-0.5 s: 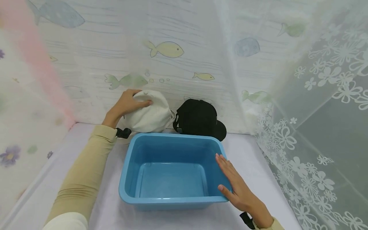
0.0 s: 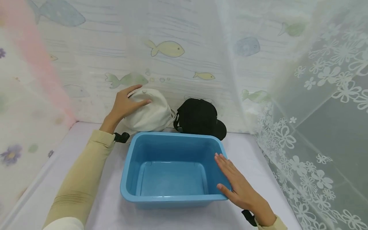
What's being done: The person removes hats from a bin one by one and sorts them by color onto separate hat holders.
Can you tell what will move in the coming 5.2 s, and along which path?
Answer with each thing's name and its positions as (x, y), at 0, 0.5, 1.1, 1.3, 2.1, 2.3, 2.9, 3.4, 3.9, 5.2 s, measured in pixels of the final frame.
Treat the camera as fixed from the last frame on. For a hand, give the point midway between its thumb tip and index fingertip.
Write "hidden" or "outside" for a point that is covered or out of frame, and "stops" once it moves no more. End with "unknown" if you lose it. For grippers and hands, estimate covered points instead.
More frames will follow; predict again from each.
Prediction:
left hand: (144, 93) (106, 102) (103, 126) (108, 127) (107, 118) (106, 117) (108, 115) (109, 114) (112, 119) (113, 122)
right hand: (214, 171) (182, 132) (160, 107) (162, 106) (164, 106) (163, 104) (159, 105) (158, 107) (158, 110) (160, 107)

